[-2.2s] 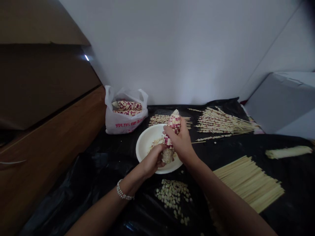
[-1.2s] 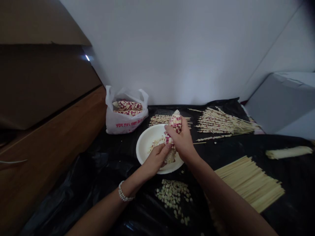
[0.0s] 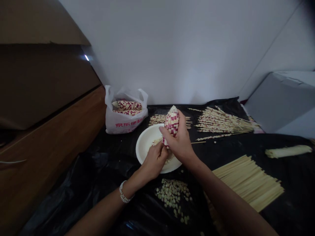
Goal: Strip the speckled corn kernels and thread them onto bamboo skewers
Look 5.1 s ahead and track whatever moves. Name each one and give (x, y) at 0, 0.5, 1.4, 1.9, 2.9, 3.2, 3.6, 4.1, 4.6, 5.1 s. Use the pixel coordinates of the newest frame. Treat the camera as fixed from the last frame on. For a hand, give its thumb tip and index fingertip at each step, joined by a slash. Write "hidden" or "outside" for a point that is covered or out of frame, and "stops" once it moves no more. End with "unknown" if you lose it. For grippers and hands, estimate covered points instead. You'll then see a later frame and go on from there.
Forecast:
partly stripped speckled corn cob: (171, 129) (179, 125) (138, 139) (103, 175) (113, 183) stops
bamboo skewer: (194, 143) (194, 143) (194, 143) (178, 136) (178, 129) (185, 133) (177, 150) (167, 155) stops
handful of corn kernels: hidden hidden hidden hidden (158, 145) (158, 149) (153, 146) (146, 146) (144, 144) (143, 145)
left hand: (168, 145)/(171, 149) (160, 135)/(166, 141) (138, 136)/(141, 135) (103, 175)/(105, 169) (163, 143)/(163, 147) (161, 138)/(162, 140) (154, 135)/(156, 131) (148, 136)/(148, 131) (145, 134)/(144, 129) (142, 134)/(143, 129)
right hand: (162, 128)/(175, 109) (172, 120)/(185, 102) (168, 131)/(166, 122) (182, 143)/(179, 144) (184, 137)/(182, 140) (184, 135)/(182, 138) (176, 146)/(175, 150) (173, 157)/(170, 163) (173, 160)/(167, 167) (173, 164)/(168, 170)

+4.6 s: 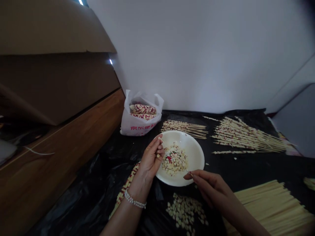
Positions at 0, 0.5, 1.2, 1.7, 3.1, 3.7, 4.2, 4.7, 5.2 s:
bamboo skewer: (187, 170) (188, 173) (188, 173) (190, 175) (196, 167) (196, 170) (191, 174) stops
handful of corn kernels: (158, 151) (157, 152) (157, 152) (159, 152) (168, 160) (163, 159) (159, 154) stops
left hand: (160, 141)/(160, 135) (158, 140)/(159, 135) (158, 141)/(160, 136) (161, 142)/(162, 138) (171, 149)/(176, 146) (164, 144)/(168, 143) (160, 144)/(162, 137) stops
right hand: (191, 175)/(183, 180) (192, 179)/(184, 184) (192, 179)/(183, 182) (193, 180)/(185, 185) (198, 173)/(189, 175) (198, 174)/(189, 180) (193, 179)/(186, 187) stops

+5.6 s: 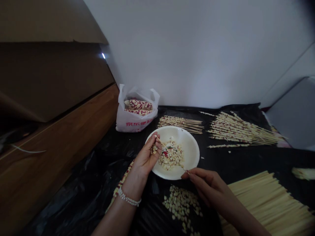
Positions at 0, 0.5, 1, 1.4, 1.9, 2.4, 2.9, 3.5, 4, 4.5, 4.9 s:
bamboo skewer: (184, 169) (184, 169) (184, 170) (184, 170) (185, 170) (185, 170) (184, 169) (184, 169) (187, 165) (189, 162) (187, 167)
handful of corn kernels: (155, 149) (155, 149) (155, 149) (154, 149) (155, 149) (154, 149) (155, 150) (162, 155) (169, 164) (162, 155) (158, 151)
left hand: (155, 137)/(156, 134) (155, 137)/(156, 132) (156, 138)/(157, 133) (154, 137)/(155, 133) (154, 137)/(155, 132) (156, 137)/(156, 133) (157, 138)/(158, 134) (166, 141)/(167, 141) (181, 151)/(178, 152) (167, 151)/(169, 139) (159, 142)/(162, 136)
right hand: (187, 174)/(181, 180) (188, 173)/(181, 181) (188, 173)/(180, 181) (187, 174)/(180, 181) (188, 174)/(180, 181) (188, 174)/(182, 182) (188, 175)/(180, 180) (188, 174)/(180, 177) (190, 170)/(182, 172) (193, 167)/(185, 169) (190, 172)/(182, 176)

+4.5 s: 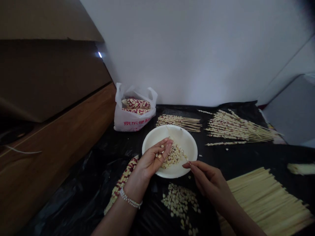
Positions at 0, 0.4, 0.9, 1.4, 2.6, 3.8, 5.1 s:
bamboo skewer: (187, 160) (185, 165) (181, 168) stops
handful of corn kernels: (160, 154) (156, 150) stops
left hand: (165, 150)/(167, 138) (157, 141)/(160, 135) (156, 138)/(155, 131) (156, 137)/(155, 131) (156, 138)/(154, 132) stops
right hand: (190, 165)/(183, 167) (187, 169)/(180, 174) (184, 172)/(176, 179) stops

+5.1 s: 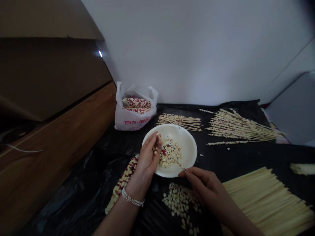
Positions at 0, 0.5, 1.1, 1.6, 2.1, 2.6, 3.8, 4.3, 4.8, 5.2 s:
bamboo skewer: (182, 168) (180, 169) (182, 167) (187, 161) (186, 163) (181, 168) stops
handful of corn kernels: (156, 149) (153, 148) (161, 152) (166, 155) (160, 152) (154, 149) (154, 149) (155, 149) (157, 150) (156, 148)
left hand: (155, 136)/(156, 133) (155, 135)/(154, 134) (166, 141)/(163, 140) (170, 145)/(171, 141) (161, 141)/(163, 138) (155, 138)/(156, 132) (154, 137)/(155, 131) (157, 137)/(157, 133) (159, 137)/(159, 135) (157, 137)/(157, 131)
right hand: (184, 172)/(177, 179) (183, 173)/(175, 180) (185, 172)/(177, 175) (190, 167)/(182, 168) (188, 168)/(181, 170) (184, 173)/(177, 181) stops

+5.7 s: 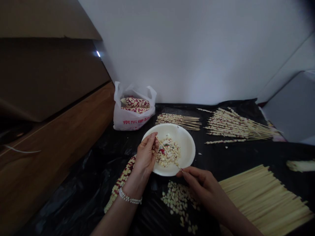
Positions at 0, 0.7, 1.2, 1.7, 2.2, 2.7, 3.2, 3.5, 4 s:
bamboo skewer: (180, 168) (180, 168) (183, 162) (183, 162) (182, 165) (182, 165) (181, 165) (179, 167) (179, 169)
handful of corn kernels: (155, 147) (156, 149) (166, 159) (161, 156) (158, 152) (157, 150) (155, 149) stops
left hand: (155, 135)/(156, 133) (157, 135)/(160, 136) (175, 144)/(175, 146) (165, 146)/(166, 139) (162, 139)/(163, 134) (159, 140)/(163, 135) (157, 139)/(158, 133) (157, 139)/(157, 132) (157, 138)/(156, 131)
right hand: (182, 172)/(175, 180) (183, 172)/(176, 179) (186, 167)/(179, 170) (185, 169)/(178, 172) (184, 169)/(176, 174) (184, 170)/(176, 173) (183, 170)/(176, 175) (181, 172)/(174, 179) (181, 173)/(174, 181)

